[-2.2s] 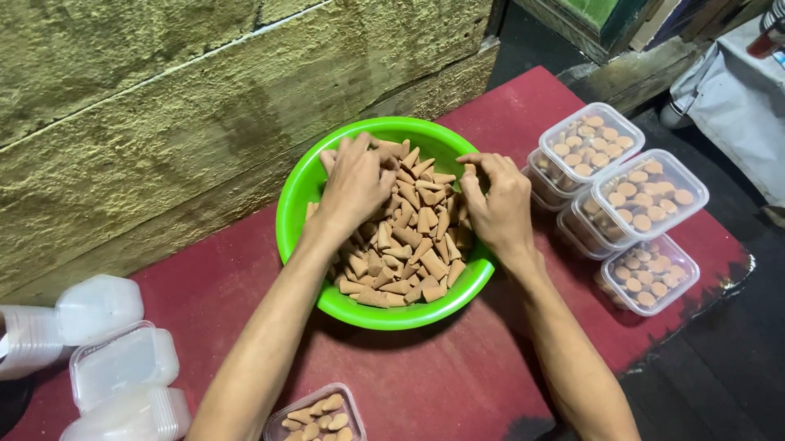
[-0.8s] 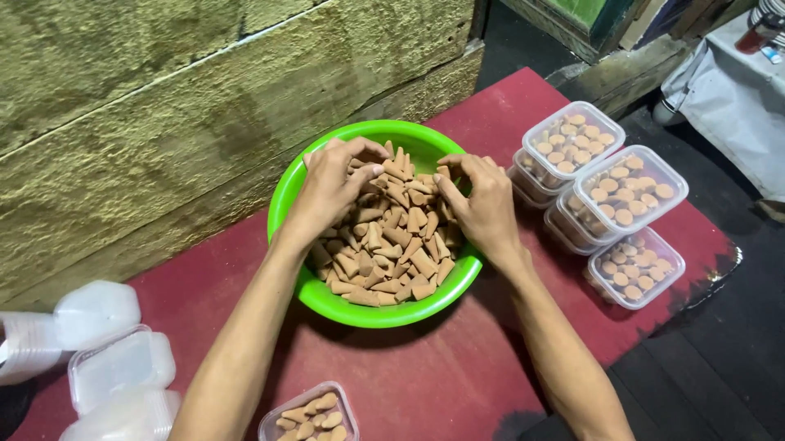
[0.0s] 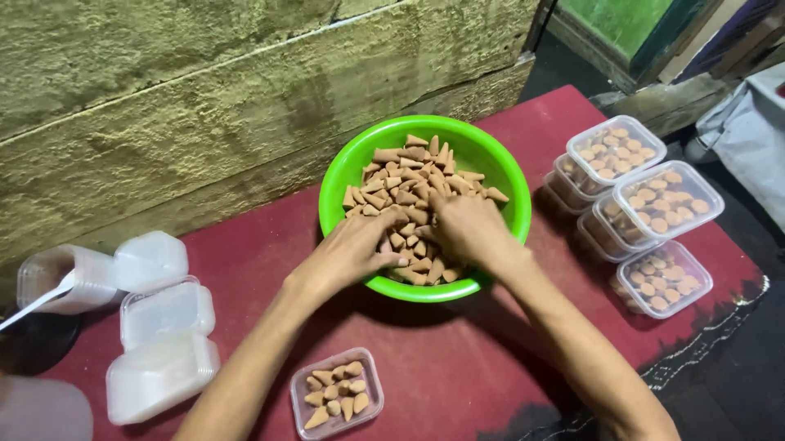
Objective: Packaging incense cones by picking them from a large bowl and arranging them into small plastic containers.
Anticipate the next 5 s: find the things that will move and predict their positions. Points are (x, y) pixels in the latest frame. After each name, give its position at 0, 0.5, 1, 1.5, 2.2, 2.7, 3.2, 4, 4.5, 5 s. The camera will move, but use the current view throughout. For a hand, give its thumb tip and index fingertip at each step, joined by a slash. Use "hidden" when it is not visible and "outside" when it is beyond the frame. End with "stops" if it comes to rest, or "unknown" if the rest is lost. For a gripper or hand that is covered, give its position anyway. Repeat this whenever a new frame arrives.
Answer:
left hand: (403, 262)/(400, 230) (373, 255)/(370, 240) (389, 243)/(384, 239) (390, 225)/(402, 201) (398, 204)/(408, 176) (383, 245)/(387, 216) (380, 236)/(383, 211) (385, 271)/(405, 242) (399, 214)/(398, 210) (390, 270)/(395, 254)
right hand: (419, 233)/(436, 208) (442, 252)/(446, 218) (425, 225)/(423, 215) (430, 214)/(422, 187) (457, 259)/(459, 241) (453, 211)/(446, 187) (450, 215)/(442, 191) (455, 269)/(452, 258) (457, 204)/(462, 190) (456, 199)/(462, 186)

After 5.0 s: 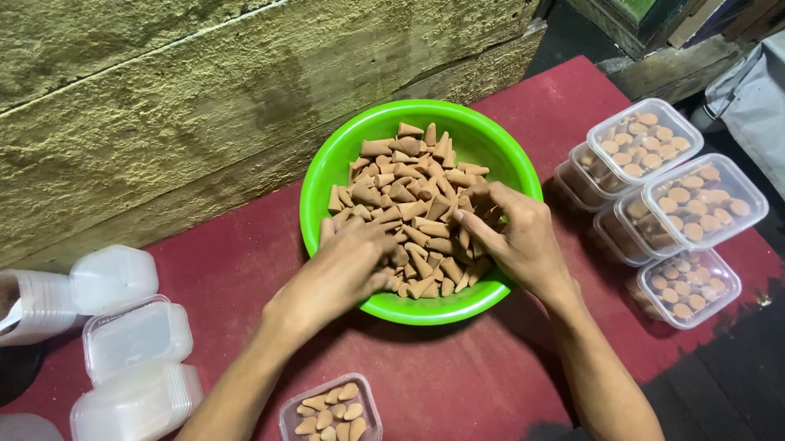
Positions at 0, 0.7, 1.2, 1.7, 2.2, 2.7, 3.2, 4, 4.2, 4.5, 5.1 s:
tan incense cone: hidden hidden hidden hidden (464, 204) (486, 189) (506, 181) (506, 184) (503, 185) (502, 187) (469, 213)
left hand: (383, 287)/(388, 269) (363, 239)/(370, 216) (399, 259)/(409, 193) (420, 276)/(428, 238) (381, 269)/(382, 242) (438, 275)/(436, 239) (450, 252)/(457, 243) (410, 240)/(419, 240) (420, 254)/(423, 236) (422, 278)/(435, 239) (392, 261)/(404, 247)
right hand: (457, 210)/(464, 195) (454, 217)/(460, 200) (454, 216)/(460, 199) (459, 213)/(464, 198) (458, 212)/(463, 199) (481, 193)/(484, 176) (500, 187)/(504, 169) (503, 187)/(506, 173) (499, 189)/(502, 175) (496, 190)/(500, 175) (462, 217)/(465, 201)

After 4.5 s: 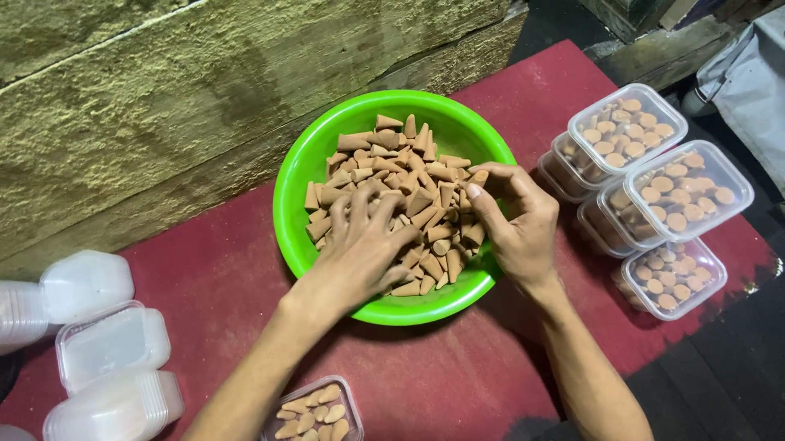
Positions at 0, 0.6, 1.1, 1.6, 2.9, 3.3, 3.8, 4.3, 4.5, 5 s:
tan incense cone: (478, 179) (444, 207) (439, 209) (440, 207) (465, 187) (464, 190) stops
left hand: (402, 275)/(414, 234) (368, 258)/(381, 244) (356, 249)/(366, 232) (358, 241)/(355, 238) (402, 191)/(421, 172) (382, 200)/(395, 178) (402, 162)/(405, 152) (408, 161)/(417, 137) (386, 155)/(406, 145) (379, 194)/(388, 184)
right hand: (472, 182)/(476, 166) (438, 212)/(440, 195) (434, 216)/(433, 192) (432, 217)/(437, 190) (457, 190)/(467, 180) (455, 193)/(463, 181) (452, 197)/(459, 183) stops

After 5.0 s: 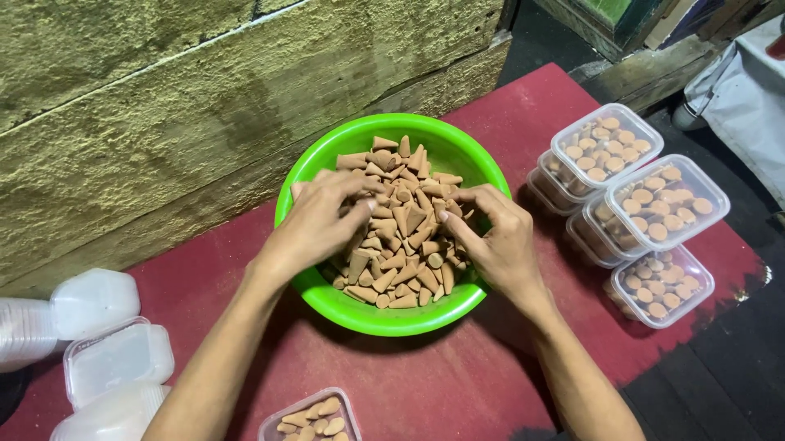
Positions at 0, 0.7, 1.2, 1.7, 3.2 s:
tan incense cone: (453, 207) (452, 207) (450, 208) (439, 219) (297, 440)
tan incense cone: hidden hidden hidden (369, 219) outside
left hand: (375, 209)/(384, 199) (375, 216)/(384, 195) (377, 221)/(378, 207) (372, 237)/(373, 212) outside/(275, 440)
right hand: (444, 212)/(448, 198) (442, 212)/(448, 198) (443, 213)/(447, 200) (434, 224)/(433, 209) outside/(287, 438)

